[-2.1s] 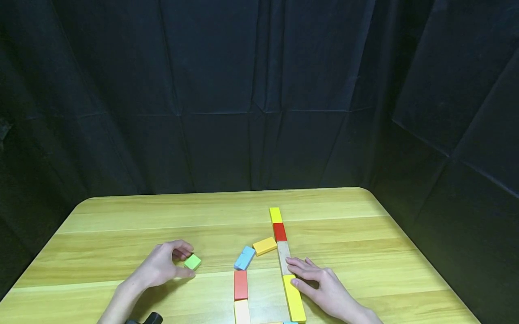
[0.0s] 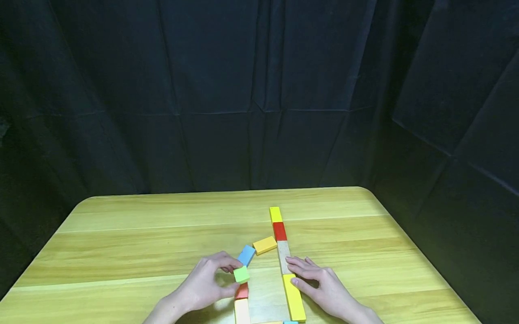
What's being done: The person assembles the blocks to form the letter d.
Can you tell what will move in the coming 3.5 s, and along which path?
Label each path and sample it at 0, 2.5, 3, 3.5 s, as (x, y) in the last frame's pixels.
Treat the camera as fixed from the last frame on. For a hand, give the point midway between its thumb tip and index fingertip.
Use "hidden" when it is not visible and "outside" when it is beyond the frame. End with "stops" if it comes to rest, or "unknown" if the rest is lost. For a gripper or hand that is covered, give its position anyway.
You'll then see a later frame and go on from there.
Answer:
left hand: (257, 273) (288, 308) (267, 313) unknown

